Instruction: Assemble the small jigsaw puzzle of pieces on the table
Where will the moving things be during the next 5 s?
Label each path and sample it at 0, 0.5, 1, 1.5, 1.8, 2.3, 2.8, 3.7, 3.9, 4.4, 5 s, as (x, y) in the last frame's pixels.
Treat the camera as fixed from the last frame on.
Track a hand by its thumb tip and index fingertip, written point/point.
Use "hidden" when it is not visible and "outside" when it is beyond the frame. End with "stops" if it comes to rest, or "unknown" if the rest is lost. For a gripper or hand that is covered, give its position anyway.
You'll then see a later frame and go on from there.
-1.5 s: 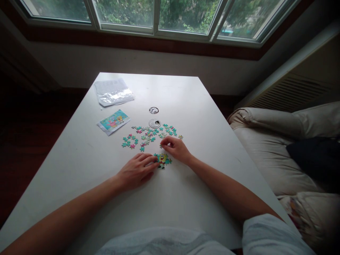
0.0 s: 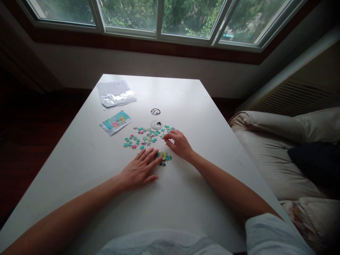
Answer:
small teal puzzle piece: (146, 130) (146, 130) (144, 128) (150, 132) (154, 141) (152, 142) (152, 147) stops
left hand: (158, 178)/(163, 158) (155, 177)/(161, 171) (155, 177)/(161, 172) (155, 177)/(162, 172) (155, 177)/(162, 171) (154, 175)/(160, 171) (154, 172)/(161, 167) stops
right hand: (167, 140)/(164, 141) (145, 131)/(145, 127) (145, 131)/(144, 129) (153, 135)/(152, 133) (155, 142)/(154, 139) (157, 143)/(153, 142) (155, 147)/(152, 147) (153, 147)/(152, 148) (155, 147)/(152, 148) (156, 150)/(153, 147) (156, 147)/(154, 148)

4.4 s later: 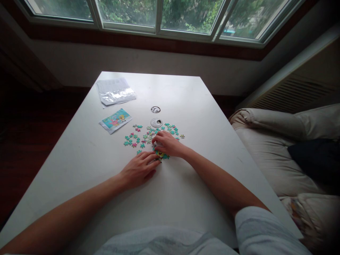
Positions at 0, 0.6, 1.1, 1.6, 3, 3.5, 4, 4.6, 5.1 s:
left hand: (154, 170)/(161, 164) (155, 170)/(162, 165) (154, 170)/(162, 164) (154, 170)/(162, 163) (152, 168)/(160, 162) (153, 168)/(160, 163) (154, 168)/(161, 163) (153, 168)/(160, 164) (151, 161)/(156, 155)
right hand: (156, 148)/(153, 145) (157, 145)/(154, 146) (157, 147)/(153, 148) (157, 146)/(153, 146) (156, 143)/(152, 141) (155, 145)/(152, 145) (155, 144)/(152, 145) (160, 139)/(156, 139) (165, 133)/(162, 131)

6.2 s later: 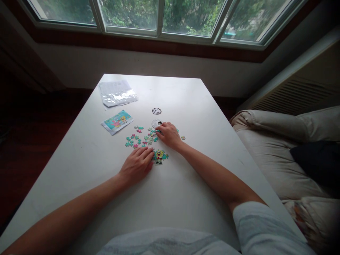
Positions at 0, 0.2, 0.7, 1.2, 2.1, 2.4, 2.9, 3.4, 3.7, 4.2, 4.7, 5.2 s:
small turquoise puzzle piece: (157, 133) (156, 132) (156, 132) (154, 140) (154, 144) (155, 147) hidden hidden hidden hidden hidden hidden
left hand: (153, 162)/(156, 154) (151, 162)/(156, 154) (152, 165)/(156, 162) (152, 166)/(158, 160) (152, 167)/(159, 161) (152, 166)/(158, 161) (152, 162)/(156, 151) (152, 161)/(154, 151) (152, 162)/(156, 154) (154, 167)/(160, 163) (155, 168)/(162, 160) (158, 178)/(165, 159)
right hand: (157, 133)/(156, 131) (155, 131)/(155, 130) (156, 132)/(155, 132) (158, 139)/(152, 140) (156, 145)/(154, 145) (159, 142)/(156, 143) (160, 136)/(159, 137) (166, 129)/(164, 130) (173, 125)/(172, 126) (171, 129)/(170, 130) (180, 130)/(178, 131) (186, 139)/(185, 136)

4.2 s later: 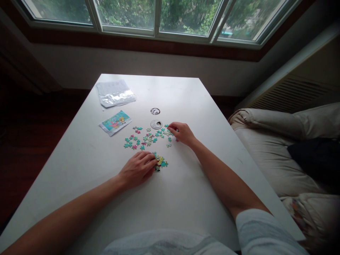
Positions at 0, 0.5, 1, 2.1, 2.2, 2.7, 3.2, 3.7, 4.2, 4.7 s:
partly assembled puzzle section: (159, 163) (160, 157) (161, 154) stops
yellow-green puzzle piece: (182, 138) (182, 138) (182, 137) (178, 131) stops
left hand: (153, 168)/(159, 163) (154, 169)/(161, 160) (157, 179)/(164, 160) unknown
right hand: (169, 129)/(168, 130) (178, 130)/(176, 130) (184, 139)/(183, 136) (179, 132)/(178, 131) (180, 132)/(178, 131) (180, 133)/(179, 131) (181, 132)/(179, 130) stops

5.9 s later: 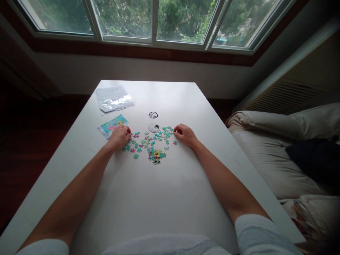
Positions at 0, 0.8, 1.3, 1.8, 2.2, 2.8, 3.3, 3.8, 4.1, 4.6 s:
teal and pink puzzle piece: (131, 134) (130, 136) (129, 134) (116, 154) (149, 167) (150, 160) (150, 160) (152, 159) (152, 160) hidden
left hand: (130, 134)/(130, 134) (129, 136)/(128, 136) (128, 134)/(129, 134) (117, 156)/(117, 156) (146, 170)/(150, 171) (149, 162)/(150, 160) (150, 164)/(150, 162) (151, 163)/(153, 159) (152, 163)/(152, 159) (153, 167)/(156, 165)

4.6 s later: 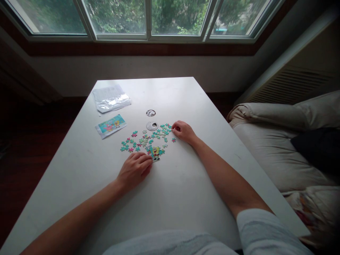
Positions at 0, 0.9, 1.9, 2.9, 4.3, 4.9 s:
left hand: (150, 166)/(154, 163) (148, 168)/(153, 165) (150, 172)/(156, 168) stops
right hand: (174, 130)/(173, 130) (175, 131)/(172, 129) (165, 133)/(164, 131) (164, 134)/(164, 133) (164, 136)/(163, 135) (164, 137)/(163, 136)

